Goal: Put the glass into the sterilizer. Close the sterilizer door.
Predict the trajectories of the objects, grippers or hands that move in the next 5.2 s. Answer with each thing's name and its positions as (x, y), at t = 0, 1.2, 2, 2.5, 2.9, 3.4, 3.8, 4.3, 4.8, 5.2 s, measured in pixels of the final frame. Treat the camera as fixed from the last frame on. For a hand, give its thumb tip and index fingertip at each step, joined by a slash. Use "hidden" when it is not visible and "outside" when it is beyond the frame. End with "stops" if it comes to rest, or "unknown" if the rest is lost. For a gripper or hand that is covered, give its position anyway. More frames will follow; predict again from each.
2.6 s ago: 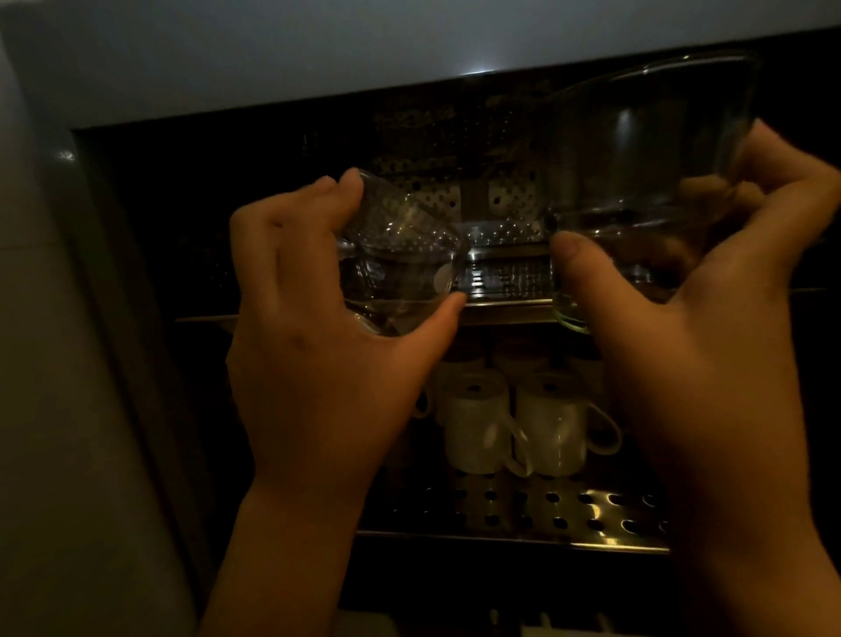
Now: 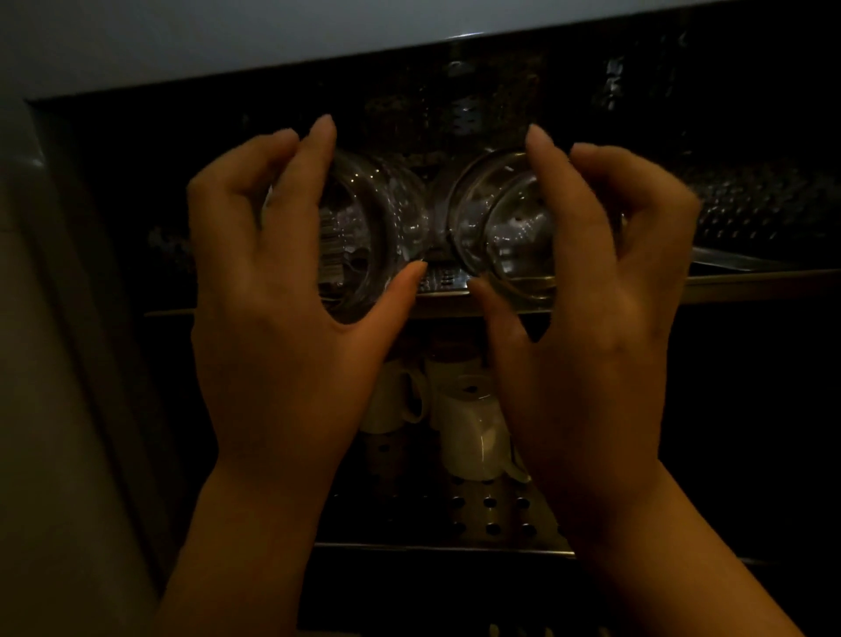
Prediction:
tall clear glass: hidden (531, 204) (532, 213) (541, 219) (541, 219) (541, 219) (541, 219) (541, 219) (541, 219) hidden

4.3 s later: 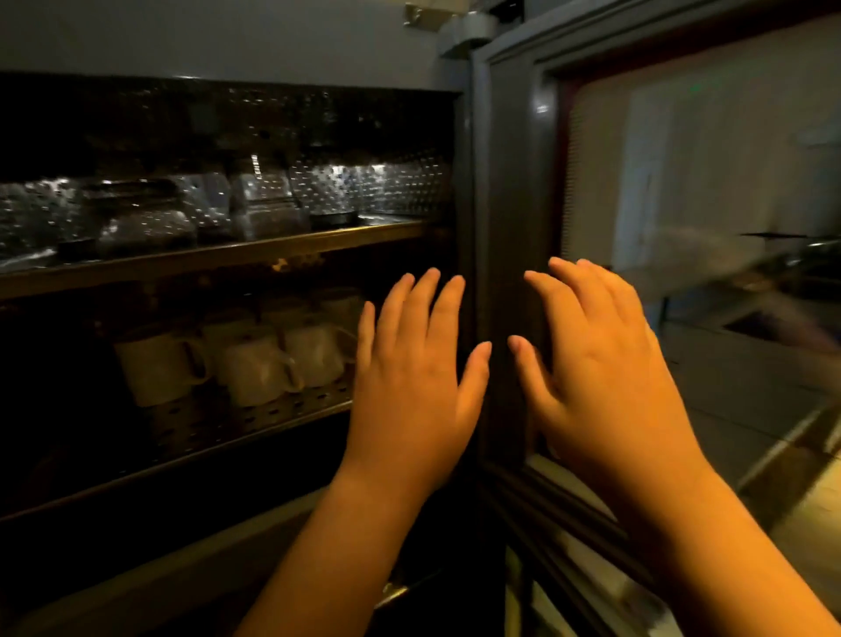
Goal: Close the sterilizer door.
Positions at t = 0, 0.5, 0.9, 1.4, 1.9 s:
sterilizer glass door with red control panel: (716, 282) (716, 282) (716, 282) (716, 282) (678, 277)
left hand: (484, 338)/(455, 277) outside/(836, 432) outside unknown
right hand: (514, 339)/(533, 277) outside outside unknown

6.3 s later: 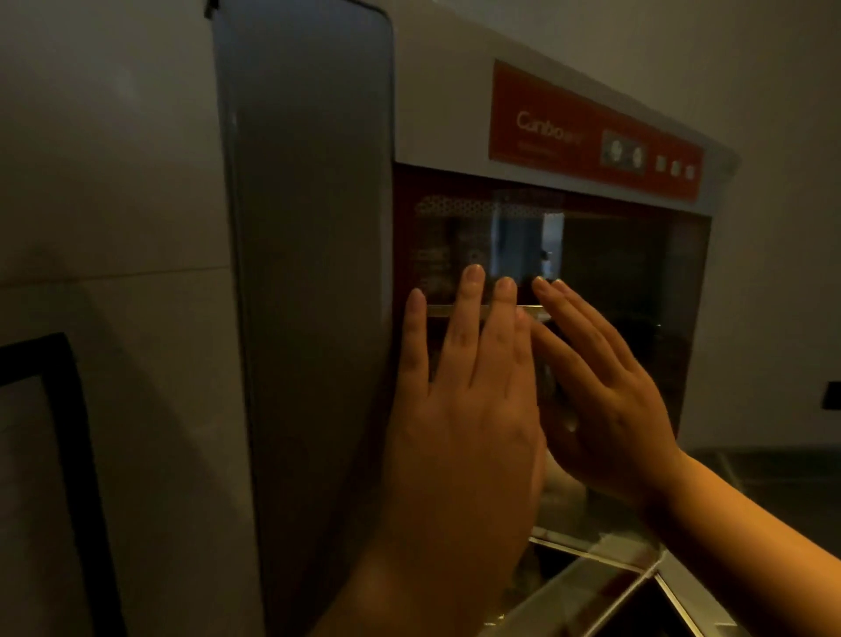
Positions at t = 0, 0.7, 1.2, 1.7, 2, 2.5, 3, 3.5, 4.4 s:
sterilizer glass door with red control panel: (539, 368) (490, 362) (477, 352) (487, 399) stops
left hand: (531, 398)/(505, 304) (465, 378)/(452, 314) (465, 381)/(446, 312) (507, 476)/(478, 411) (629, 601)/(586, 516) outside outside outside outside
right hand: (527, 377)/(526, 298) (493, 361)/(493, 315) (484, 360)/(488, 317) (541, 480)/(530, 425) (652, 603)/(625, 526) outside outside outside outside/(525, 617)

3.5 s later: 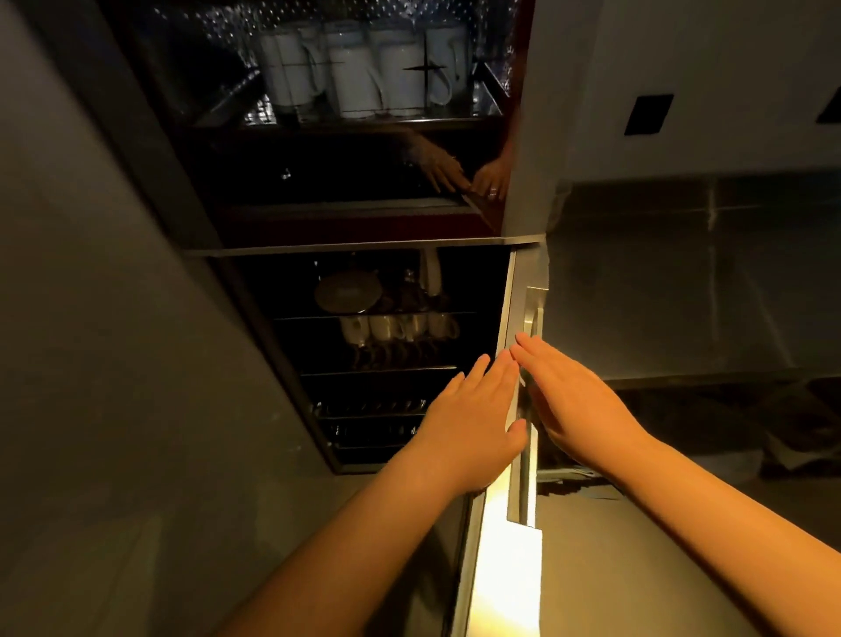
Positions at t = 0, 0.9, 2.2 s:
sterilizer door with recessed silver handle: (497, 493) (355, 378) (397, 354)
left hand: (525, 407)/(517, 344) (375, 355)/(360, 305) (352, 318)/(327, 281)
right hand: (520, 403)/(510, 342) (393, 339)/(389, 291) (371, 313)/(370, 269)

